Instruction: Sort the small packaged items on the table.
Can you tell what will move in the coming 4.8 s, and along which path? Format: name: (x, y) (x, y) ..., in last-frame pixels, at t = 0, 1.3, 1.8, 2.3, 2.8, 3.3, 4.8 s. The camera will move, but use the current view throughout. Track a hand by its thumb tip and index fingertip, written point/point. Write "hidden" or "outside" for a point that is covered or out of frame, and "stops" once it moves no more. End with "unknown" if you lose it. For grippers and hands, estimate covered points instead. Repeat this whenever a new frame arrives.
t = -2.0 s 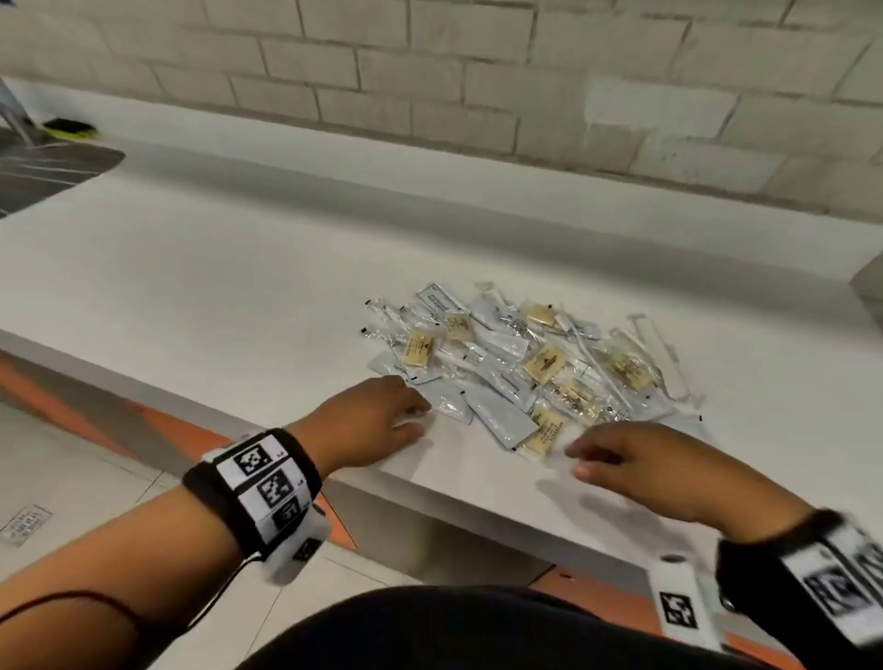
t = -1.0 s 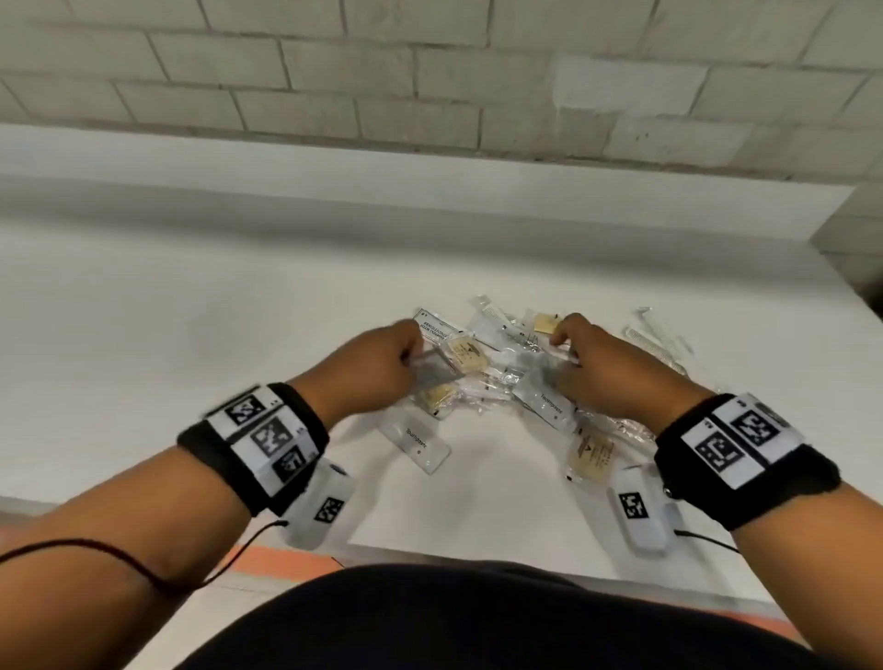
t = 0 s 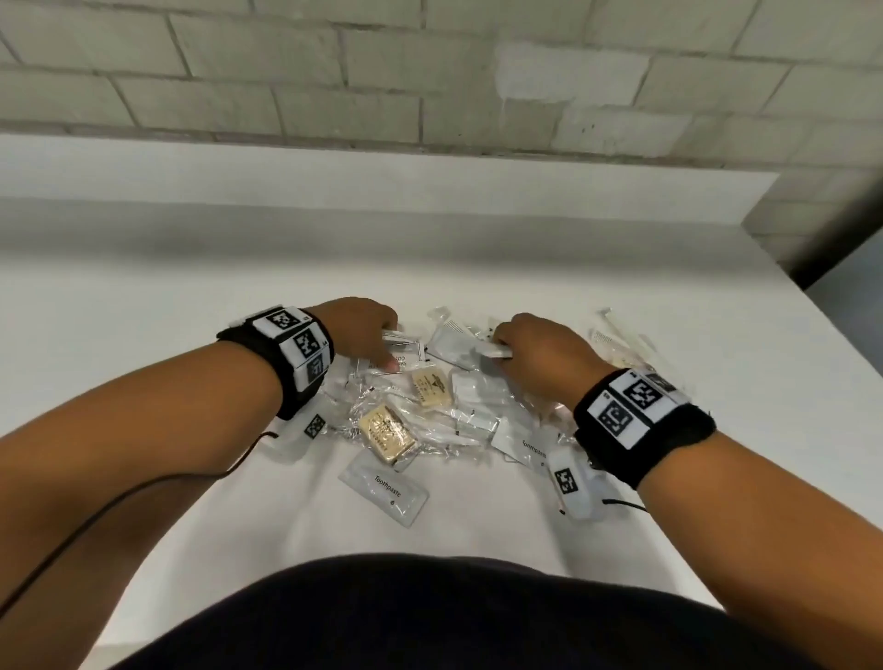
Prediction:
stack of white shampoo sachets: (400, 340) hidden (558, 321) (671, 359) (738, 402) (725, 383) (462, 416)
left hand: (399, 363)/(385, 345) (542, 360)/(520, 355) (553, 327)/(541, 329) (671, 375)/(660, 374) (754, 431)/(717, 397) (732, 395)/(703, 375) (467, 438)/(473, 424)
right hand: (481, 358)/(506, 362) (659, 377)/(676, 384) (701, 389)/(712, 393) (709, 375)/(733, 376) (765, 422)/(778, 406) (789, 417)/(789, 411) (609, 378)/(580, 355)

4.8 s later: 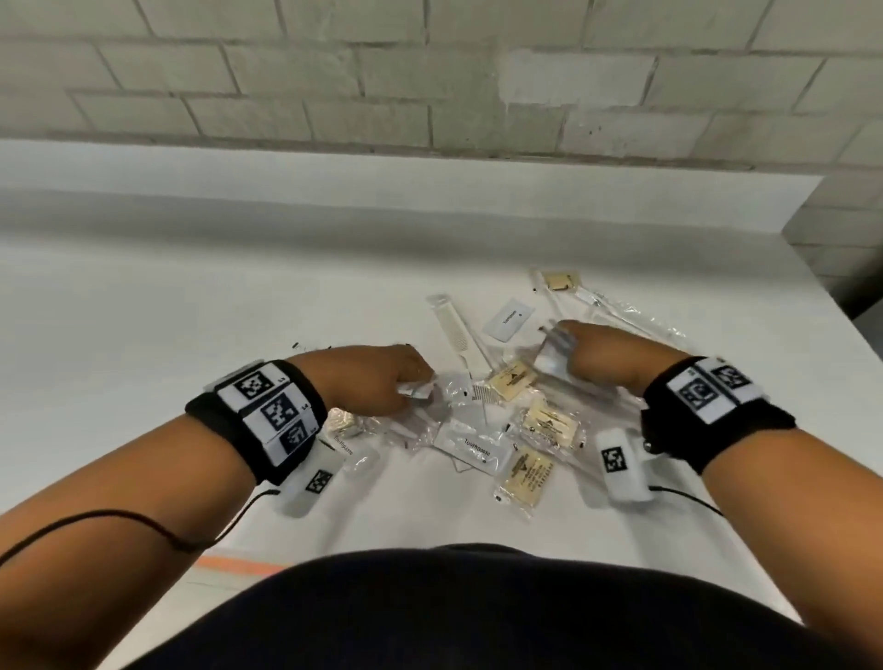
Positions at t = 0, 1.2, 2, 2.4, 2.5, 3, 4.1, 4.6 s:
stack of white shampoo sachets: (417, 391) (346, 328) (379, 322) (449, 298) (477, 297) (460, 284) (463, 290) (477, 295)
left hand: (415, 410)/(429, 401) (366, 298)/(374, 290) (413, 312)/(417, 299) (462, 280)/(480, 263) (483, 271)/(510, 272) (482, 264)/(495, 260) (484, 295)/(498, 277) (492, 304)/(510, 276)
right hand: (570, 372)/(548, 348) (454, 422)/(459, 399) (509, 334)/(515, 316) (521, 229)/(479, 253) (490, 251)/(488, 247) (472, 264)/(471, 229) (543, 257)/(552, 242) (551, 264)/(531, 255)

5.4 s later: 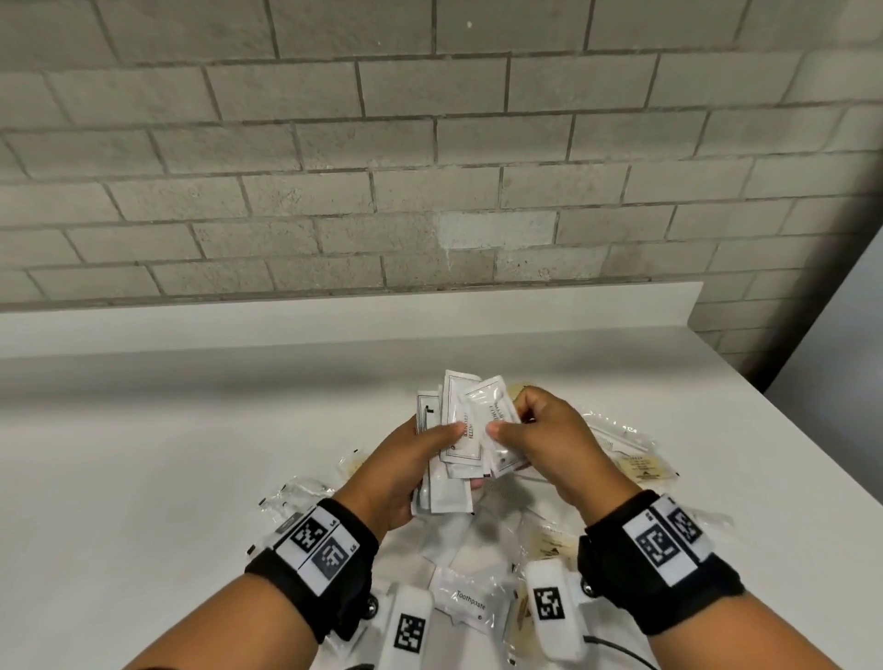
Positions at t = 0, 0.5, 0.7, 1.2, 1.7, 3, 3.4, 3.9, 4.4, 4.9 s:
stack of white shampoo sachets: (458, 439) (443, 445) (470, 439) (425, 423) (449, 436) (527, 397) (492, 397) (495, 454) (482, 397) (517, 393)
left hand: (465, 431)/(475, 418) (461, 437)/(466, 424) (474, 422)/(474, 419) (436, 407)/(433, 380) (434, 397)/(460, 414) (421, 412)/(422, 394) (450, 431)/(444, 401) (419, 433)/(425, 425) (409, 384)/(435, 409) (425, 415)/(423, 398)
right hand: (490, 426)/(511, 424) (522, 391)/(522, 377) (480, 420)/(475, 396) (507, 437)/(500, 424) (432, 431)/(463, 404) (507, 391)/(504, 377) (469, 392)/(467, 384) (472, 452)/(474, 438) (470, 407)/(469, 396) (497, 401)/(501, 382)

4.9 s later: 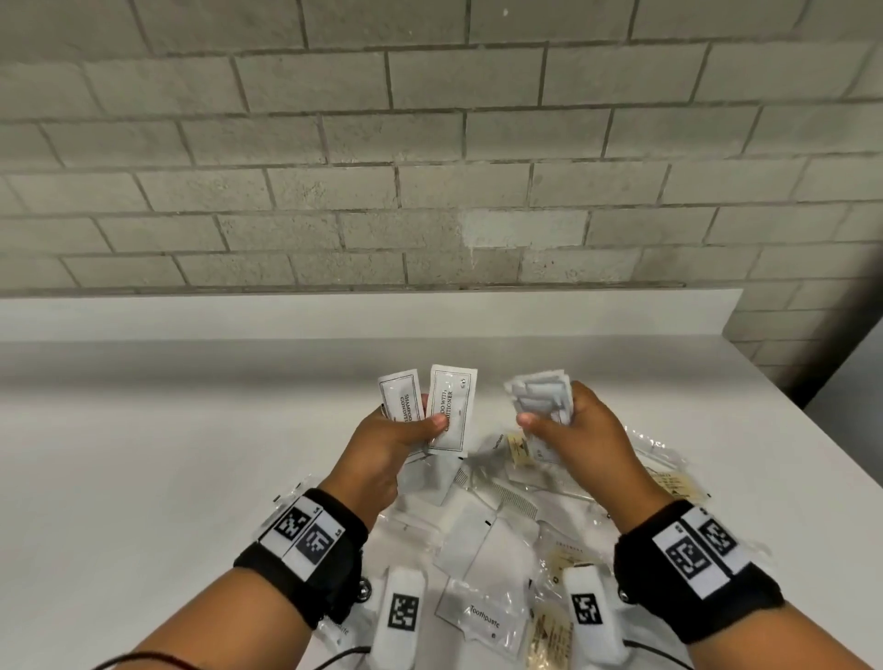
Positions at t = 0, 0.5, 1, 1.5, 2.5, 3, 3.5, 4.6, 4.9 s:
stack of white shampoo sachets: (542, 403) (510, 418) (522, 431) (500, 417) (473, 414) (454, 433) (447, 429) (403, 453) (356, 470)
left hand: (444, 422)/(443, 403) (453, 425)/(450, 395) (427, 419)/(441, 414) (370, 368)/(423, 402) (462, 375)/(501, 384) (463, 384)/(493, 389) (459, 390)/(487, 396) (416, 407)/(444, 403) (386, 424)/(421, 426)
right hand: (521, 412)/(525, 391) (483, 413)/(488, 392) (498, 433)/(494, 409) (472, 413)/(471, 390) (477, 358)/(451, 378) (453, 388)/(461, 352) (444, 427)/(448, 359) (379, 520)/(363, 376) (331, 557)/(339, 377)

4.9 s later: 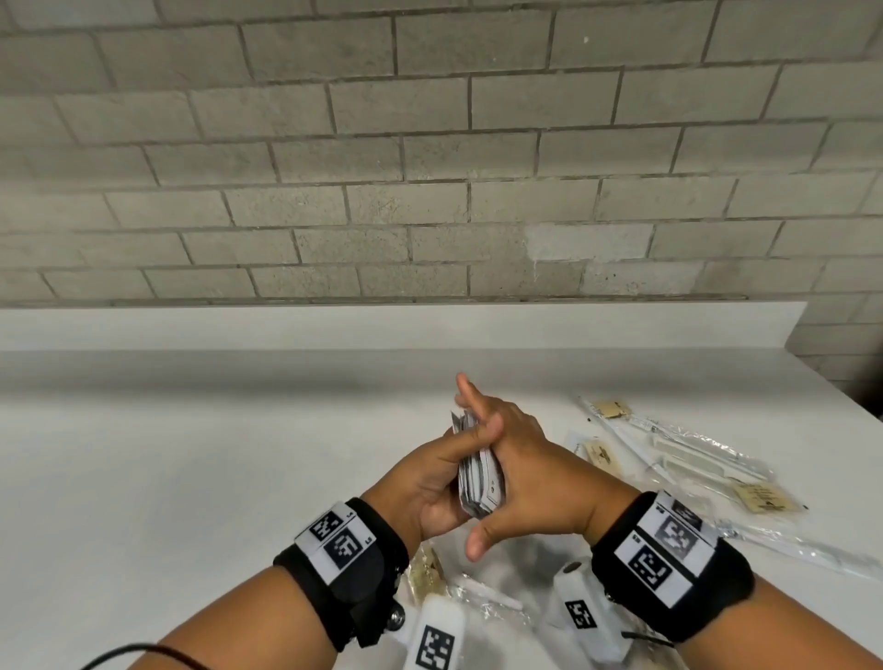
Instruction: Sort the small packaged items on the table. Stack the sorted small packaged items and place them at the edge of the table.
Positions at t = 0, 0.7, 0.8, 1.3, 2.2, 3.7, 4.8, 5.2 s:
stack of white shampoo sachets: (479, 467) (430, 414) (424, 405) (431, 391) (437, 396) (415, 346) stops
left hand: (513, 421)/(528, 427) (453, 397)/(440, 371) (441, 393)/(435, 367) (426, 401)/(426, 375) (430, 415)/(432, 383) (405, 349)/(407, 335) (450, 456)/(448, 448) (452, 519)/(455, 520)
right hand: (463, 552)/(462, 375) (431, 415)/(414, 418) (430, 407)/(417, 411) (443, 395)/(436, 380) (436, 410)/(438, 383) (428, 354)/(428, 341) (548, 484)/(540, 478) (528, 475)/(535, 458)

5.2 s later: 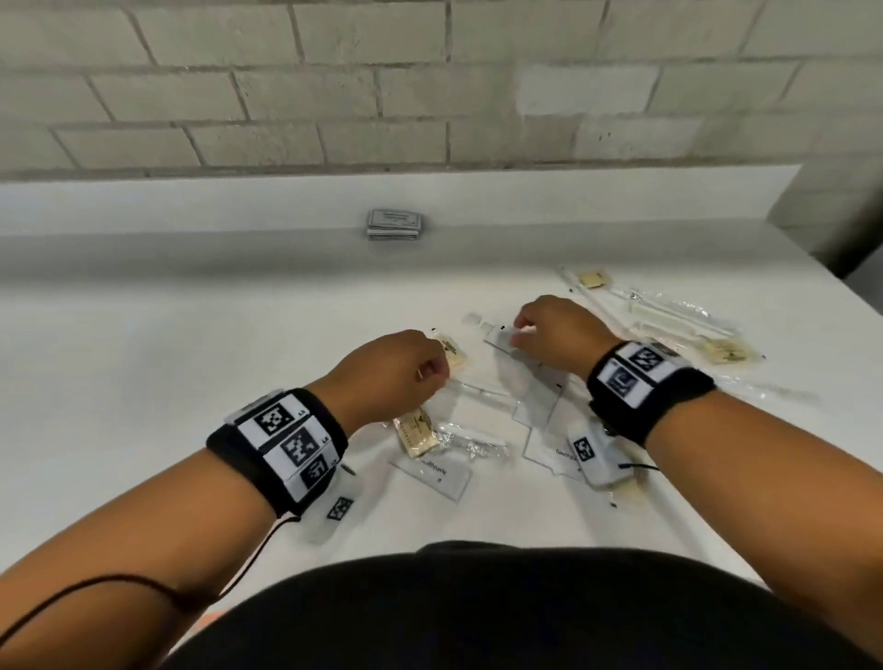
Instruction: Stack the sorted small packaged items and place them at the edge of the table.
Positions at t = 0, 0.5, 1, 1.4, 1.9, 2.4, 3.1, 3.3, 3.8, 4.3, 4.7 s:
white toothpaste sachet: (435, 472) (439, 473) (444, 473) (448, 473) (468, 478) (554, 324) (571, 333) (575, 335) (509, 334) (435, 333) (387, 405)
white toothpaste sachet: (553, 452) (553, 452) (553, 452) (541, 437) (561, 379) (759, 288) (716, 311) (708, 318) (706, 438) (682, 363) (487, 424)
toothbrush in clear wrapper: hidden hidden hidden hidden hidden (689, 473) (689, 473) (689, 473) (693, 440) (696, 409) hidden
left hand: (439, 376)/(442, 378) (559, 402)/(535, 364) (539, 365)/(547, 360) (437, 485)/(440, 454) (465, 500)/(458, 466) (551, 335)/(567, 321) (611, 336)/(566, 339) (596, 334)/(577, 334) (650, 384)/(625, 365) (449, 351)/(440, 334) (402, 428)/(421, 408)
right hand: (512, 338)/(518, 324) (578, 305)/(591, 303) (624, 398)/(603, 381) (582, 468)/(557, 419) (549, 398)/(567, 387) (741, 318)/(734, 267) (718, 326)/(727, 322) (722, 330)/(729, 333) (719, 458)/(683, 425) (680, 369)/(677, 363) (500, 436)/(458, 415)

